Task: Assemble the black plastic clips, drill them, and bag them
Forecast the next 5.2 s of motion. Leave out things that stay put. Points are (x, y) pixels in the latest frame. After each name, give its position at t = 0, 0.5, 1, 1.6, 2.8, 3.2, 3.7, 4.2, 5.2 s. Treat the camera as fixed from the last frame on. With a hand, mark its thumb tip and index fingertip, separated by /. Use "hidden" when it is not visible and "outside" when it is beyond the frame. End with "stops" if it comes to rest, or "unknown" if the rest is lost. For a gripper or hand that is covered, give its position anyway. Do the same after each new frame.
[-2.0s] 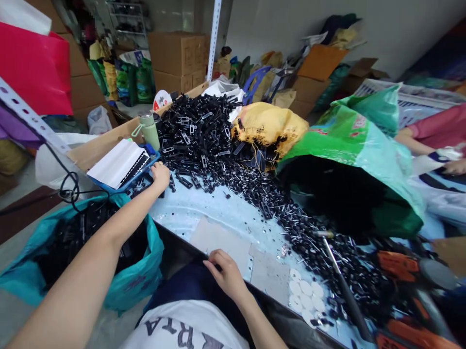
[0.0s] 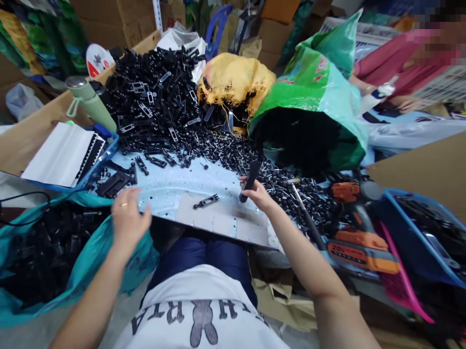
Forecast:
short black slotted plastic link: (206, 202) (214, 202) (210, 205) (210, 207) (216, 201) (217, 197) (216, 193) (208, 199) (193, 209)
long black plastic clip housing: (250, 181) (234, 210) (229, 209) (227, 210) (228, 200) (223, 199) (223, 198) (222, 215) (220, 217)
right hand: (241, 190)/(239, 179) (239, 219)/(240, 204) (228, 204)/(225, 194) (224, 209)/(219, 193) (227, 205)/(224, 188) (223, 204)/(223, 185) (218, 204)/(219, 185) (260, 150)/(269, 141) (237, 229)/(241, 224)

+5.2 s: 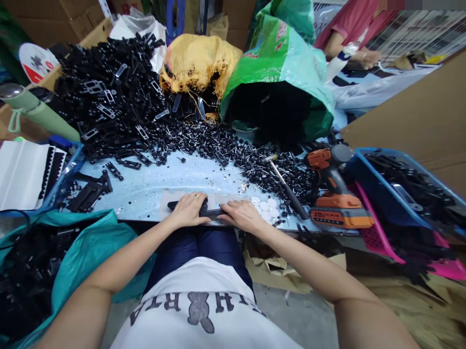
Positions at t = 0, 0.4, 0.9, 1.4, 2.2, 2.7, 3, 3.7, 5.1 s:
short black slotted plastic link: (175, 206) (172, 206) (173, 206) (187, 212) (186, 213) (188, 214) (187, 213) (189, 215) hidden
long black plastic clip housing: (203, 207) (206, 210) (208, 209) (196, 200) (195, 199) (197, 199) (197, 200) (197, 199) (190, 164)
thin black plastic clip arm: (216, 212) (214, 214) (209, 212) (211, 201) (208, 206) (208, 206) (208, 206) (206, 206) (192, 167)
left hand: (212, 220)/(208, 199) (210, 217)/(206, 201) (211, 216)/(207, 201) (189, 164)/(190, 161) (175, 198)/(174, 198) (178, 205)/(182, 198) (176, 206)/(183, 200) (181, 206)/(186, 197) (191, 161)/(184, 150)
right hand: (219, 217)/(225, 211) (218, 213)/(226, 207) (222, 210)/(228, 203) (224, 202)/(228, 196) (230, 158)/(230, 154) (216, 195)/(214, 194) (214, 194)/(211, 196) (213, 198)/(208, 199) (209, 102)/(211, 101)

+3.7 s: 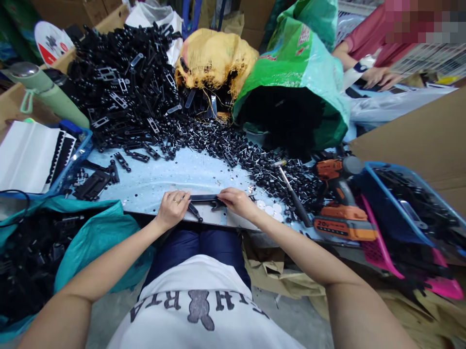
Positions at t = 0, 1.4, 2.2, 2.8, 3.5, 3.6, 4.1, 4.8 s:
short black slotted plastic link: (195, 212) hidden (183, 170) stops
long black plastic clip housing: (204, 198) (199, 163) (190, 163) stops
thin black plastic clip arm: (220, 206) (203, 166) (199, 169) stops
short black slotted plastic link: hidden hidden hidden (191, 191) (188, 189) (193, 189) (201, 191) (203, 184)
long black plastic clip housing: hidden hidden (228, 121) (229, 105) (211, 201) (208, 196) (210, 192) (215, 196)
left hand: (189, 204)/(194, 195) (201, 159)/(195, 147) (156, 127)/(153, 126) (185, 193)/(190, 189) (189, 191)/(192, 183) (194, 192)/(197, 184) (204, 195)/(207, 185) (204, 190)/(202, 185)
right hand: (221, 199)/(216, 198) (223, 101)/(225, 100) (225, 121)/(225, 116) (224, 119)/(230, 114) (215, 207)/(211, 192) (210, 203)/(206, 190) (213, 200)/(208, 183) (208, 182)/(204, 172)

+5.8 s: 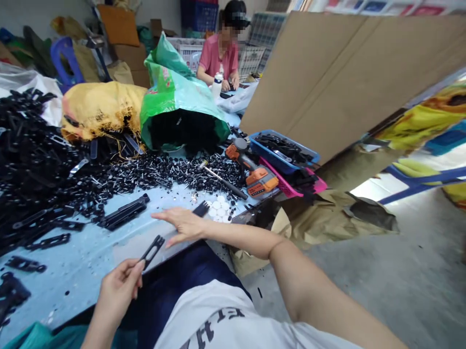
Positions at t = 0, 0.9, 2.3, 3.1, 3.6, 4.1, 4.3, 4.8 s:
short black slotted plastic link: (151, 253) hidden (146, 244) (145, 250) (147, 247) hidden hidden hidden
small black hand tool: hidden hidden (158, 235) (157, 242) (164, 235) (222, 78) (188, 122) (148, 230)
left hand: (138, 268)/(137, 271) (106, 248)/(96, 239) (149, 253)/(152, 257) (146, 258)/(152, 258) (151, 248)/(158, 245) (128, 242)/(131, 235) (110, 238)/(111, 233) (80, 226)/(77, 235)

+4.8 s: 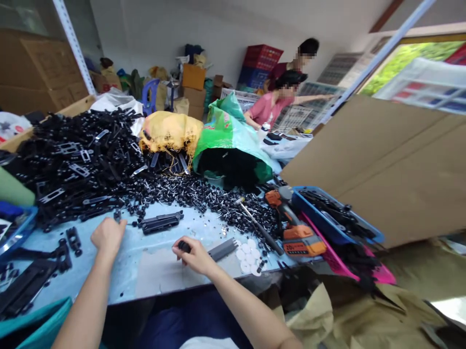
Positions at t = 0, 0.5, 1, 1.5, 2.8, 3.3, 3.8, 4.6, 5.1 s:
short black slotted plastic link: hidden (171, 271) (176, 276) (196, 257) (184, 275) (168, 248) (174, 250) (181, 253) (176, 247)
long black plastic clip housing: (222, 250) (222, 250) (222, 250) (222, 250) (222, 250) (222, 250) (222, 250) (196, 251) (183, 246)
small black hand tool: (184, 247) (186, 271) (190, 275) (201, 253) (208, 257) (372, 203) hidden hidden hidden
left hand: (128, 220)/(121, 227) (177, 271)/(174, 266) (183, 281)/(181, 284) (127, 203)/(119, 207) (179, 278)/(179, 284) (167, 262)/(165, 252) (182, 256)/(177, 245) (185, 257)/(186, 242) (175, 251)/(178, 239)
right hand: (173, 249)/(174, 249) (177, 291)/(183, 283) (182, 289)/(184, 280) (191, 263)/(190, 257) (195, 261)/(195, 255) (363, 206)/(374, 204) (359, 206)/(355, 213) (195, 252)/(186, 237) (182, 259)/(178, 238)

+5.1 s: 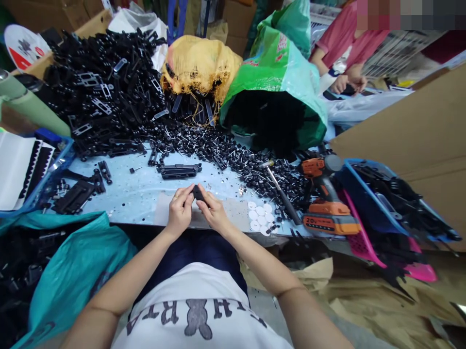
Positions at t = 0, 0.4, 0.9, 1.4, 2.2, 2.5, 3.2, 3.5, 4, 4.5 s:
short black slotted plastic link: (192, 195) (185, 198) (178, 202) (170, 205) (168, 208) (170, 207) (184, 216) stops
long black plastic clip housing: (199, 195) (210, 211) (199, 207) (196, 203) (201, 210) (200, 210) (194, 205) (197, 205) (195, 205) (191, 205)
thin black plastic clip arm: hidden hidden hidden (223, 169) (215, 212) (212, 214) (227, 212) stops
left hand: (191, 197)/(195, 188) (199, 204)/(212, 199) (194, 208)/(197, 198) (199, 208)/(200, 200) (209, 217)/(203, 203) (210, 225)/(207, 206) (191, 157)/(189, 157) (186, 201)/(182, 197) (179, 200)/(176, 196) (174, 197)/(172, 196)
right hand: (197, 205)/(194, 187) (253, 145)/(257, 141) (261, 144)/(255, 141) (230, 176)/(228, 171) (213, 215)/(216, 209) (215, 217)/(219, 211) (240, 149)/(239, 146) (239, 154)/(237, 151) (220, 190)/(220, 186) (210, 199)/(211, 196)

